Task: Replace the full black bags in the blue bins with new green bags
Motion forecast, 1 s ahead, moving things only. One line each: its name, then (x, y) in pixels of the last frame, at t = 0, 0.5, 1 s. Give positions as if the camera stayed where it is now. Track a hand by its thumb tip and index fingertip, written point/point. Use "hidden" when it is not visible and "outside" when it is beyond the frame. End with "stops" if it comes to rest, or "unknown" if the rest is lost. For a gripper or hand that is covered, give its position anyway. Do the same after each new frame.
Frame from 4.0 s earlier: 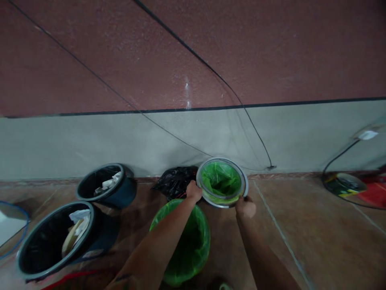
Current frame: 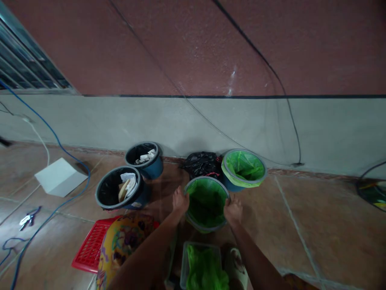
left hand: (186, 195)/(180, 188) (191, 195)/(183, 185) (199, 181)/(200, 175)
right hand: (229, 201)/(235, 197) (223, 200)/(232, 193) (211, 186)/(211, 177)

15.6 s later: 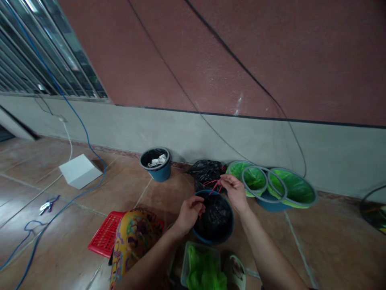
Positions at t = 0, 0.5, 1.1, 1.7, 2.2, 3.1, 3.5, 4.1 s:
left hand: (202, 205)/(204, 201) (205, 192)/(209, 189) (205, 191)/(210, 190) (204, 189)/(210, 189) (203, 190)/(208, 186) (202, 193)/(203, 200) (214, 193)/(217, 198) (211, 198)/(211, 207)
right hand: (219, 181)/(219, 179) (220, 186)/(219, 184) (220, 187)/(218, 184) (216, 193)/(213, 186) (204, 194)/(202, 199) (221, 198)/(216, 196) (197, 203)/(191, 202) (209, 188)/(207, 189)

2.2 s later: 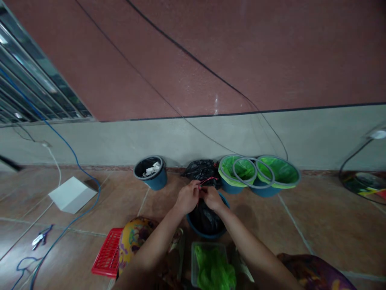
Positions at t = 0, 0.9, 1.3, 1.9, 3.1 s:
left hand: (196, 189)/(200, 184) (198, 192)/(199, 198) (208, 189)/(212, 194) (207, 195)/(208, 204) (203, 204)/(204, 196)
right hand: (198, 192)/(197, 197) (214, 192)/(210, 192) (193, 202)/(188, 202) (203, 186)/(202, 188) (205, 199)/(198, 197)

